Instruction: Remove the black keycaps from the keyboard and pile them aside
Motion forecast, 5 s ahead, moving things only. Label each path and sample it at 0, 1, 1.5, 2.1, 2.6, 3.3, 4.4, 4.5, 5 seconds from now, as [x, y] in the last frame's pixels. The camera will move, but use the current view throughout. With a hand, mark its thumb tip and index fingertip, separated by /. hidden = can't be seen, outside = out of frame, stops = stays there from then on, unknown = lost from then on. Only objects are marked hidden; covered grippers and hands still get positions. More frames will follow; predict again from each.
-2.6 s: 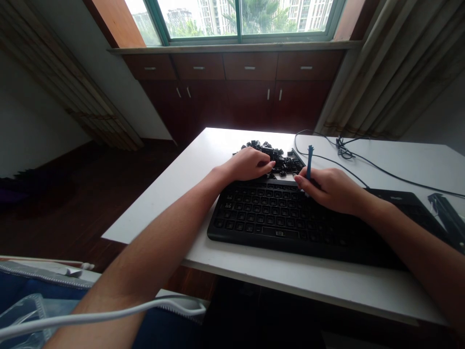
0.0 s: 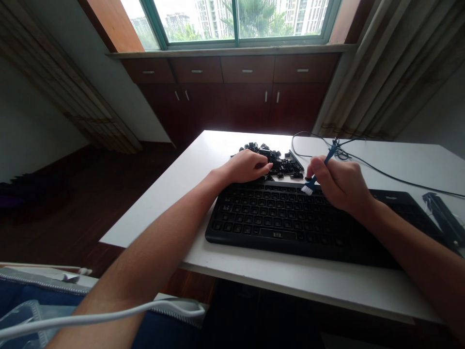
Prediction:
blue keyboard cleaning tool with white tip: [322, 167] [314, 173] [315, 172] [312, 172] [309, 173] [309, 174] [306, 176] stops
right hand: [313, 164]/[310, 180] [306, 170]/[307, 184] [305, 169]/[307, 181] [301, 173]/[312, 185] [297, 178]/[311, 190] [297, 179]/[308, 190] [295, 182]/[315, 192] stops

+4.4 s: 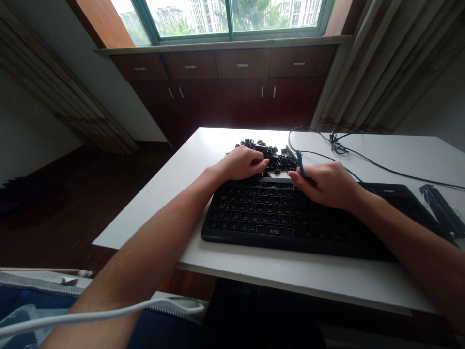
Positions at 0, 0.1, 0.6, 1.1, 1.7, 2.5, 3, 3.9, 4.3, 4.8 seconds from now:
blue keyboard cleaning tool with white tip: [302, 172] [302, 172] [300, 173] [300, 174] [300, 175] [299, 175] [300, 175] [300, 175] [299, 175] [313, 165]
right hand: [291, 178]/[312, 187] [291, 178]/[312, 188] [290, 181]/[314, 188] [290, 182]/[312, 188] [290, 182]/[312, 188] [290, 183]/[310, 189] [290, 182]/[300, 188] [289, 184]/[304, 189] [289, 183]/[305, 189] [299, 170]/[303, 181]

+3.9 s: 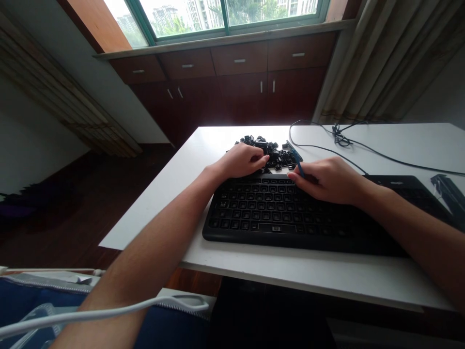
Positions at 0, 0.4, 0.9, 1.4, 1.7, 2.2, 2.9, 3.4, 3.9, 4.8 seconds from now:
blue keyboard cleaning tool with white tip: [301, 170] [300, 170] [314, 159] [319, 160] [312, 164] [315, 160] [309, 165] stops
right hand: [290, 179]/[305, 184] [290, 178]/[307, 184] [299, 164]/[304, 176] [308, 158]/[305, 159] [304, 162]/[300, 169] [306, 155]/[305, 164] [300, 163]/[299, 172] [299, 166]/[300, 174] [297, 167]/[295, 153] [305, 167]/[296, 150]

